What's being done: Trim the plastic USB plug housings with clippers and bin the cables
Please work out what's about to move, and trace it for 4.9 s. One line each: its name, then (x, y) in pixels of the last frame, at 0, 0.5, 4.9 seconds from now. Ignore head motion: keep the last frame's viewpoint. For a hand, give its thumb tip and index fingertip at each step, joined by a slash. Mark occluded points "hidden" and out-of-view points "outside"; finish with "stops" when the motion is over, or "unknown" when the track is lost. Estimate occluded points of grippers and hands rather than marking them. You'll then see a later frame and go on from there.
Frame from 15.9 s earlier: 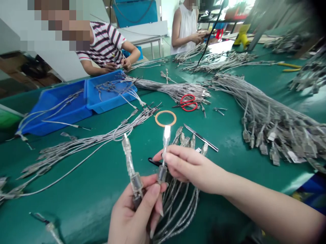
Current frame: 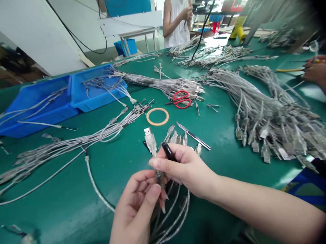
left hand: (158, 181)/(155, 174) (162, 190)/(154, 178) unknown
right hand: (151, 162)/(159, 166) (152, 162)/(159, 166) (163, 148)/(151, 150)

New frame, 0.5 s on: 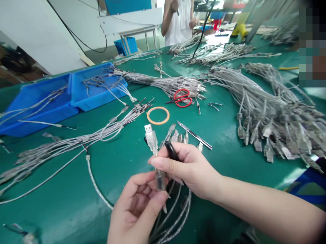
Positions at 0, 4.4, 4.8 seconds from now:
silver USB cable with clear plug: (160, 179) hidden (151, 179)
black marker pen: (171, 151) (175, 152) (145, 160)
right hand: (152, 161)/(160, 165) (164, 147)/(151, 149) (154, 167)/(160, 181)

